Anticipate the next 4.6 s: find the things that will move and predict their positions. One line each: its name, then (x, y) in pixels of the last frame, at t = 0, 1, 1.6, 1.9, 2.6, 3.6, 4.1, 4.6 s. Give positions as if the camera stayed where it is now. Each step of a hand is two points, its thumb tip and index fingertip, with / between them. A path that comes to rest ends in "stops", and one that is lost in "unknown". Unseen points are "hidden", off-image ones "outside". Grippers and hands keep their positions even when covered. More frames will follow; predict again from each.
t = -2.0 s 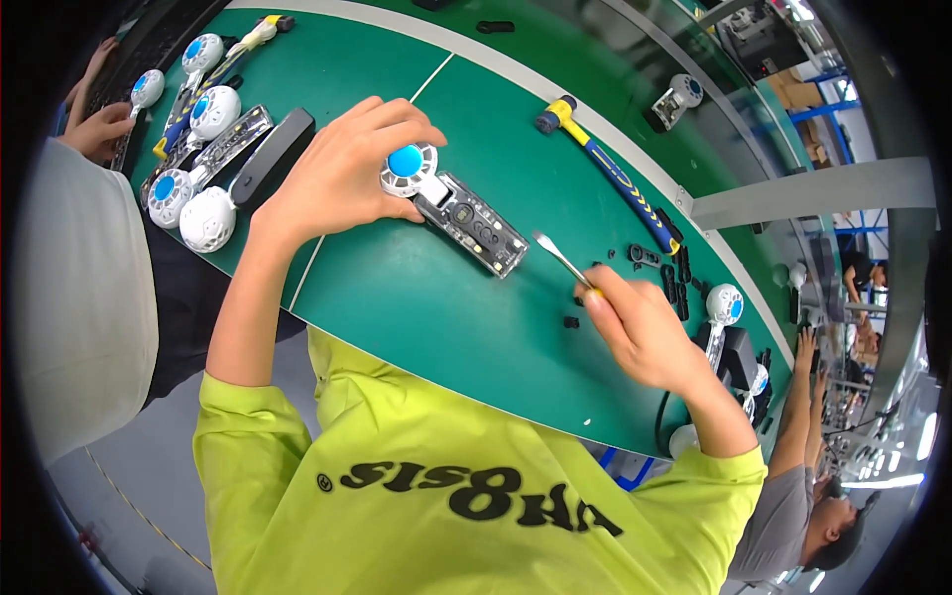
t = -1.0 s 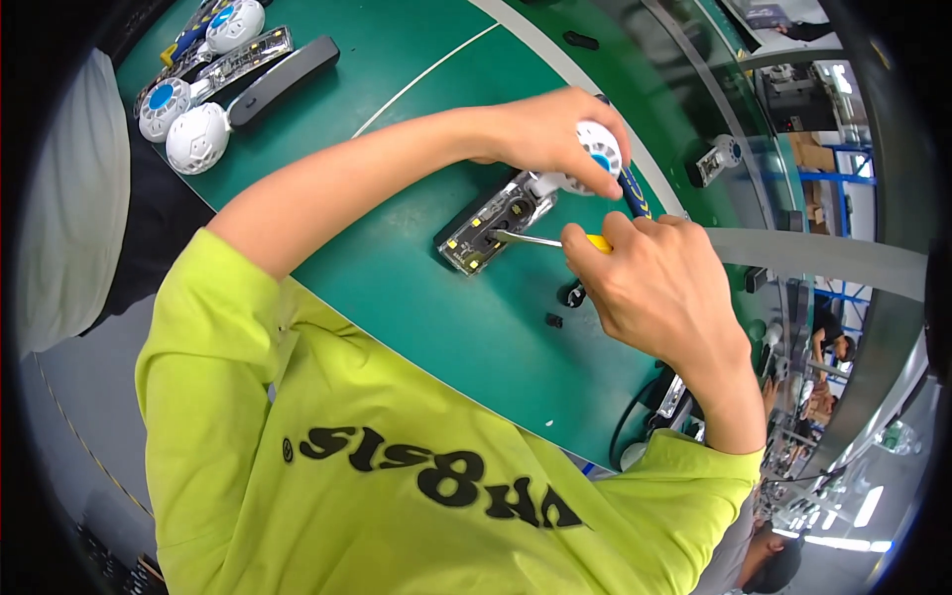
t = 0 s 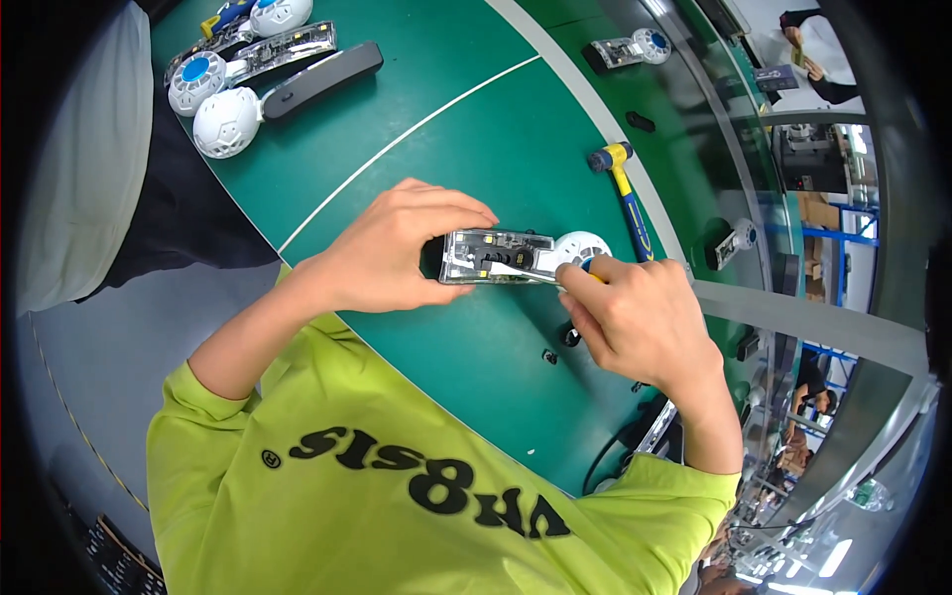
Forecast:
handheld fan with white head and clear handle: (521, 257) (436, 223) (416, 171) (428, 175) (417, 174) (486, 214) (521, 244) (503, 185)
yellow and black flathead screwdriver: (589, 274) (522, 231) (508, 238) (501, 233) (485, 234) (541, 191) (567, 171) (538, 238)
black button panel with ring end: (507, 257) (449, 212) hidden hidden hidden (504, 195) (540, 224) hidden
left hand: (461, 293)/(487, 226) (431, 71)/(480, 135) (483, 129)/(482, 162) (479, 133)/(470, 157) (450, 140)/(444, 159) (494, 93)/(525, 132) (539, 113)/(557, 157) (565, 173)/(555, 197)
right hand: (577, 299)/(582, 290) (526, 243)/(531, 263) (507, 257)/(523, 281) (504, 248)/(514, 264) (490, 252)/(508, 267) (517, 222)/(512, 232) (575, 185)/(569, 190) (528, 225)/(560, 215)

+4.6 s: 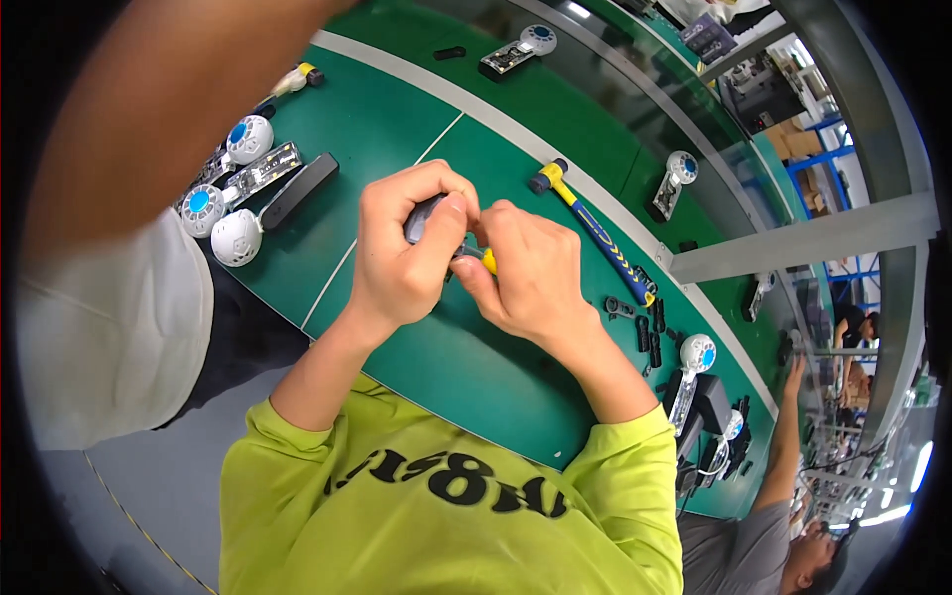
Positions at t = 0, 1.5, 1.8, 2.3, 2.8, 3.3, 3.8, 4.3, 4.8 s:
handheld fan with white head and clear handle: (428, 226) (483, 274) (441, 230) (372, 232) (398, 231) stops
yellow and black flathead screwdriver: (489, 262) (449, 324) stops
black button panel with ring end: hidden (464, 291) (492, 268) (499, 277) (499, 273) (515, 238) (513, 241) (499, 255) (506, 246)
small black button strip: hidden hidden (482, 290) (482, 290) (482, 290) (481, 288) (480, 277) (499, 232) (514, 249)
left hand: (460, 200)/(464, 220) (472, 272)/(480, 258) (382, 188)/(406, 187) (304, 265)/(301, 254) (432, 272)/(438, 250) (464, 294)/(468, 279) (466, 283)/(469, 267) (495, 242)/(499, 233) (500, 257)/(502, 241)
right hand: (465, 250)/(487, 235) (492, 297)/(467, 245) (520, 281)/(504, 249) (522, 304)/(527, 261) (507, 296)/(521, 265) (520, 256)/(527, 239) (512, 261)/(519, 240) (503, 276)/(506, 250) (506, 273)/(512, 244)

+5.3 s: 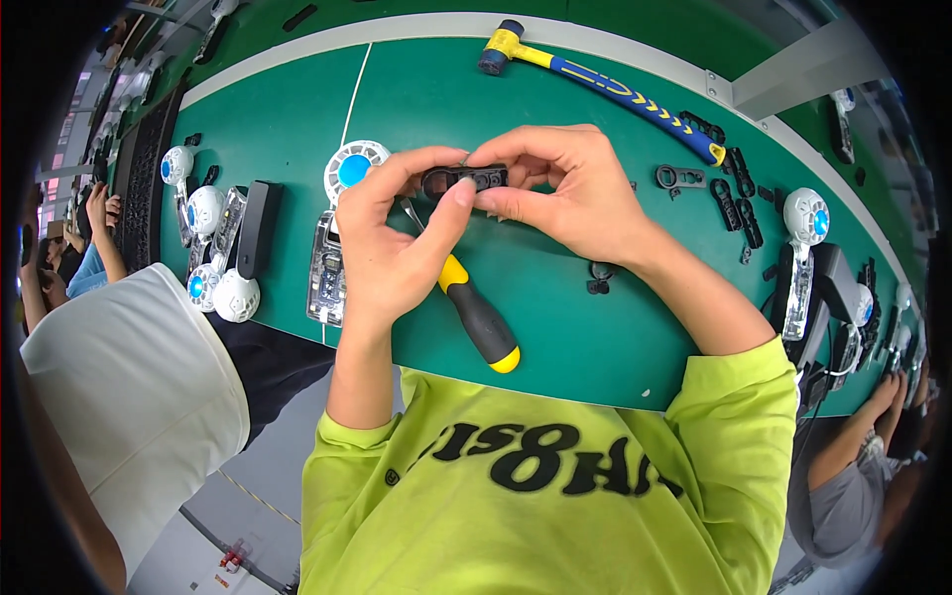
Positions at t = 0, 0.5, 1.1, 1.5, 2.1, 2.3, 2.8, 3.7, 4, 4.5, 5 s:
handheld fan with white head and clear handle: (332, 225) (332, 225) (332, 225) (332, 225) (341, 226) (344, 237) (311, 211) (382, 146) (407, 146) (416, 145) (414, 135)
black button panel with ring end: (464, 180) (467, 182) (471, 180) (470, 177) (481, 174) (477, 164) (487, 160) (529, 129) (531, 134) (530, 138) (516, 125)
small black button strip: (478, 178) (481, 182) (484, 179) (482, 175) (483, 169) (483, 167) hidden hidden hidden hidden (513, 136)
left hand: (467, 188)/(454, 156) (464, 188)/(467, 155) (465, 185)/(461, 169) (449, 192)/(437, 166) (375, 251)/(322, 197) (373, 264)/(324, 210) (343, 223)/(347, 190) (350, 113)/(375, 101) (393, 112)/(402, 107) (400, 124)/(389, 105) (410, 144)/(398, 103)
right hand: (486, 204)/(472, 166) (502, 187)/(478, 175) (505, 183)/(491, 169) (504, 175)/(485, 163) (499, 162)/(491, 154) (492, 163)/(479, 154) (490, 163)/(466, 146) (541, 99)/(503, 98) (539, 103)/(512, 112) (534, 107)/(499, 102) (538, 99)/(497, 80)

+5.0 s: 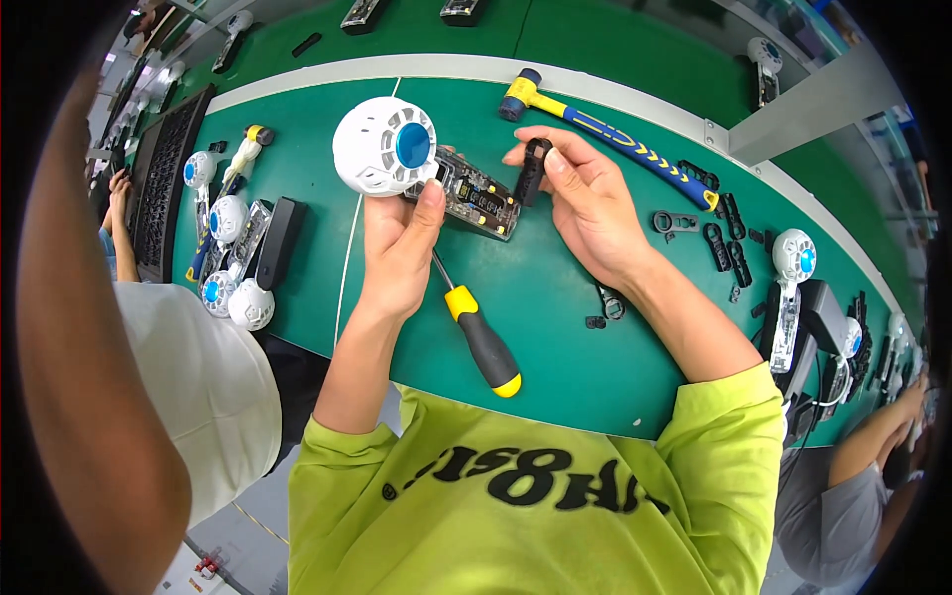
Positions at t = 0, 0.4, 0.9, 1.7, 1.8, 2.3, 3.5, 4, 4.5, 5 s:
handheld fan with white head and clear handle: (439, 173) (438, 176) (441, 181) (444, 183) (443, 182) (439, 187) (405, 275) (324, 287) (316, 286) (311, 294)
blue and yellow mallet: (617, 140) (617, 140) (617, 140) (617, 140) (617, 140) (617, 140) (617, 140) (596, 124) (506, 232) (540, 279)
black button panel with ring end: (531, 171) (533, 186) (525, 182) (490, 196) (486, 198) (477, 217) (440, 287) (349, 290) (345, 285) (346, 300)
small black button strip: (528, 181) (535, 196) (522, 192) hidden hidden hidden (452, 292) (358, 290) (354, 286) (357, 305)
left hand: (436, 181)/(426, 141) (465, 204)/(406, 144) (472, 216)/(427, 157) (474, 214)/(430, 154) (471, 212)/(430, 154) (452, 201)/(437, 146) (402, 269)/(362, 211) (300, 260)/(300, 247) (275, 273)/(296, 250) (242, 282)/(283, 247)
right hand: (553, 149)/(517, 127) (555, 154)/(503, 135) (545, 161)/(507, 142) (495, 209)/(477, 174) (489, 214)/(471, 176) (469, 235)/(460, 165) (462, 316)/(441, 254) (599, 140)/(601, 99) (484, 245)/(534, 259) (471, 307)/(518, 305)

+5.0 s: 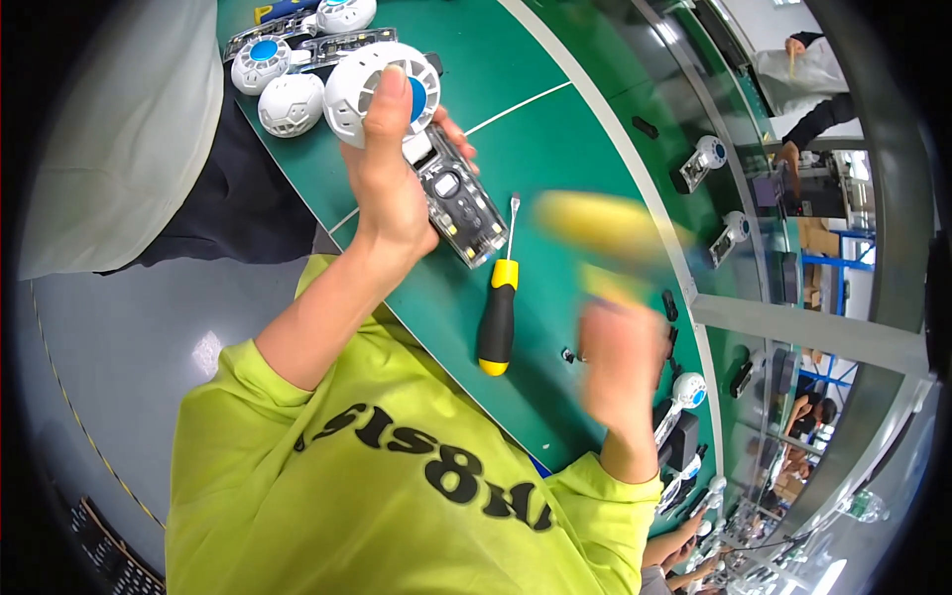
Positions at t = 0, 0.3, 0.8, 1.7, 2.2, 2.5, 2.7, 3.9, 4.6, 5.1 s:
handheld fan with white head and clear handle: (427, 161) (444, 152) (431, 148) (442, 164) (475, 200) (479, 206) (477, 207) (474, 202) (477, 205) (437, 185)
blue and yellow mallet: (617, 309) (571, 299) (674, 282) (580, 294) (562, 254) (562, 254) (562, 254) (562, 254) (562, 254) (557, 245)
black button panel with ring end: (457, 199) (471, 194) (455, 194) (465, 213) (492, 248) (495, 253) (493, 251) (494, 251) (497, 256) (464, 234)
small black button strip: (464, 213) (477, 210) (463, 211) (473, 230) (497, 263) (501, 268) (499, 266) (501, 267) (503, 272) (472, 251)
left hand: (388, 78)/(427, 93) (390, 55)/(444, 95) (354, 33)/(446, 97) (386, 52)/(460, 118) (452, 90)/(506, 156) (476, 100)/(513, 159) (478, 109)/(508, 161) (409, 90)/(502, 154) (400, 87)/(500, 154) (339, 85)/(457, 129)
right hand: (560, 293)/(570, 312) (562, 301)/(576, 322) (681, 276)/(649, 304) (566, 297)/(574, 312) (506, 284)/(513, 251) (503, 290)/(499, 263) (501, 286)/(496, 266) (507, 279)/(492, 243) (500, 296)/(478, 245) (552, 246)/(564, 230)

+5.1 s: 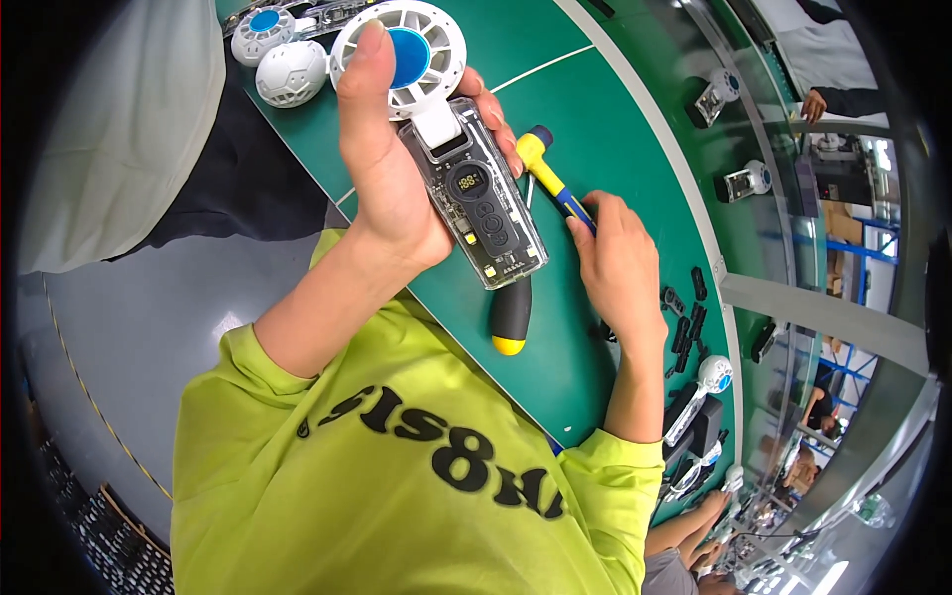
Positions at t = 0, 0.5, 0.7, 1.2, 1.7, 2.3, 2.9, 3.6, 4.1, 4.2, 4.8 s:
handheld fan with white head and clear handle: (451, 149) (443, 139) (446, 136) (446, 123) (454, 129) (420, 111) (419, 102) (564, 87) (709, 103) stops
blue and yellow mallet: (585, 219) (605, 246) (640, 267) (759, 288) (600, 238) (615, 235) (627, 244) stops
black button panel with ring end: (483, 204) (476, 190) (477, 188) (476, 165) (484, 178) (450, 151) (445, 144) (568, 130) (704, 121) (702, 124) (702, 130)
small black button strip: (492, 223) (486, 205) (487, 204) (484, 179) (472, 172) (457, 164) (452, 158) hidden hidden hidden hidden
left hand: (333, 43)/(472, 86) (376, 22)/(462, 77) (389, 22)/(450, 57) (406, 30)/(436, 45) (406, 22)/(448, 50) (369, 6)/(422, 29) (354, 9)/(430, 41) outside/(589, 49) (579, 17)/(578, 48) (586, 25)/(580, 57) (589, 34)/(579, 63)
right hand: (580, 219)/(592, 203) (603, 231)/(593, 257) (646, 265)/(629, 296) (675, 278)/(651, 290) (597, 242)/(607, 269) (604, 237)/(607, 270) (603, 248)/(618, 268) (582, 133)/(542, 133) (705, 126)/(683, 119) (705, 126)/(683, 116) (705, 138)/(679, 120)

